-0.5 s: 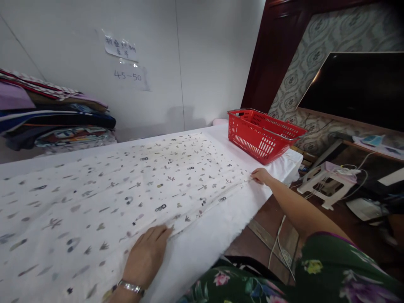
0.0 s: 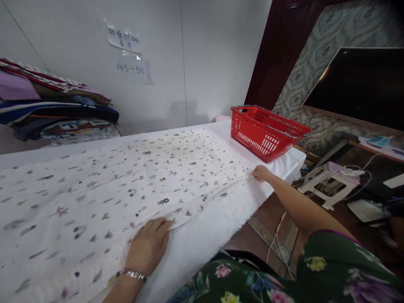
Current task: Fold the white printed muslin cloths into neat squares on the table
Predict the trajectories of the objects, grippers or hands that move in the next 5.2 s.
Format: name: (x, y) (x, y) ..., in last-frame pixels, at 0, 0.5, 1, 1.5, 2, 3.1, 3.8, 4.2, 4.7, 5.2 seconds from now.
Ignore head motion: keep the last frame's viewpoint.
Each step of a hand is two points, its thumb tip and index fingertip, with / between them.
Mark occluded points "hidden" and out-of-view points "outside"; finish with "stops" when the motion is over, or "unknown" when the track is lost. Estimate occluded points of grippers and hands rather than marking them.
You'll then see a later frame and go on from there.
white printed muslin cloth: (123, 183) (121, 184) (120, 185) (121, 187) (124, 186) (140, 189) (120, 184) stops
left hand: (165, 229)/(171, 223) (167, 230)/(172, 227) (173, 233)/(173, 226) (169, 228)/(171, 226) (168, 228)/(172, 225) (173, 236)/(177, 224) (172, 229)/(175, 223) (171, 224)/(173, 222) (169, 227)/(173, 219) (172, 229)/(182, 223)
right hand: (250, 170)/(252, 174) (256, 174)/(253, 172) (250, 170)/(251, 171) (229, 171)/(227, 168) (211, 168)/(212, 161) (181, 162)/(183, 156) (248, 177)/(244, 174) (245, 172)/(241, 172) stops

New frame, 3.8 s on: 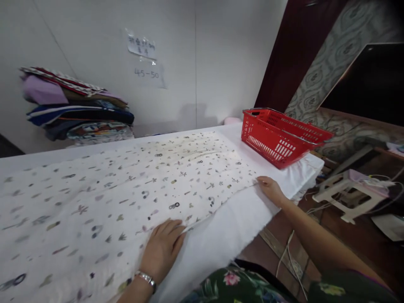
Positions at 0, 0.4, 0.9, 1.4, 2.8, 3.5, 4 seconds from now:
left hand: (182, 236)/(185, 229) (182, 230)/(184, 228) (180, 233)/(183, 225) (182, 236)/(193, 230) (204, 221)/(202, 226) (196, 221)/(202, 218) (196, 219)/(200, 220)
right hand: (260, 184)/(256, 180) (258, 179)/(253, 178) (256, 179)/(252, 178) (257, 180)/(251, 179) (259, 191)/(253, 190) (257, 195)/(252, 194) (252, 191)/(247, 189)

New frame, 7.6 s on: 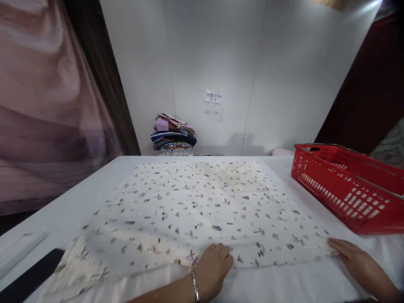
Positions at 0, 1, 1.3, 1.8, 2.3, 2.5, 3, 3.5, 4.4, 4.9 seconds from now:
left hand: (224, 270)/(229, 267) (186, 268)/(186, 266) (158, 281)/(165, 265) (58, 291)/outside (47, 302)/outside (35, 302)/outside outside outside/(18, 297) outside outside
right hand: (343, 255)/(329, 245) (206, 271)/(198, 265) (200, 276)/(194, 269) (192, 277)/(181, 265) (193, 276)/(182, 267) (193, 276)/(183, 265) (193, 275)/(185, 262) (191, 279)/(183, 272) (160, 280)/(139, 283) (143, 300)/(117, 292)

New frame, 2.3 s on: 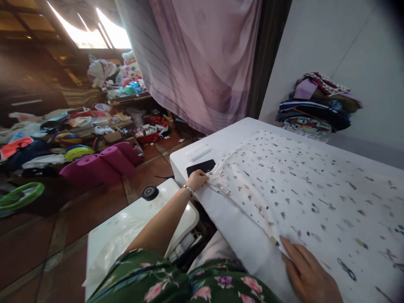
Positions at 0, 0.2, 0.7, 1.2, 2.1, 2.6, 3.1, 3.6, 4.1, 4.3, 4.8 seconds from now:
white printed muslin cloth: (336, 192) (338, 194) (342, 198) (342, 198) (330, 192) (333, 190) (330, 189) (336, 199) (336, 202) (335, 201) (333, 200)
left hand: (209, 177)/(206, 178) (207, 174)/(206, 176) (207, 180)/(205, 179) (203, 169)/(203, 166) (199, 169)/(201, 166) (199, 163)/(201, 159) (206, 154)/(207, 149) (213, 153)/(215, 148) (209, 156)/(211, 151) (208, 157)/(211, 152) (206, 158)/(209, 152)
right hand: (289, 259)/(279, 239) (289, 260)/(280, 239) (289, 259)/(283, 239) (287, 260)/(279, 244) (257, 226)/(243, 211) (243, 223)/(233, 203) (250, 228)/(252, 205) (273, 229)/(261, 217) (268, 234)/(258, 221) (267, 234)/(259, 223) (265, 239)/(264, 243)

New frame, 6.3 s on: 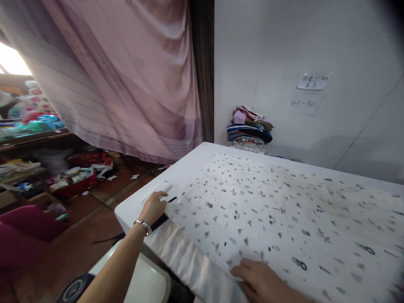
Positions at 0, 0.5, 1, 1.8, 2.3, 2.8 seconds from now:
white printed muslin cloth: (284, 205) (282, 203) (277, 210) (279, 216) stops
left hand: (163, 202)/(167, 195) (162, 208)/(165, 203) (196, 216)/(200, 209) (249, 275)/(252, 273) (247, 282)/(247, 281) (246, 273)/(245, 276)

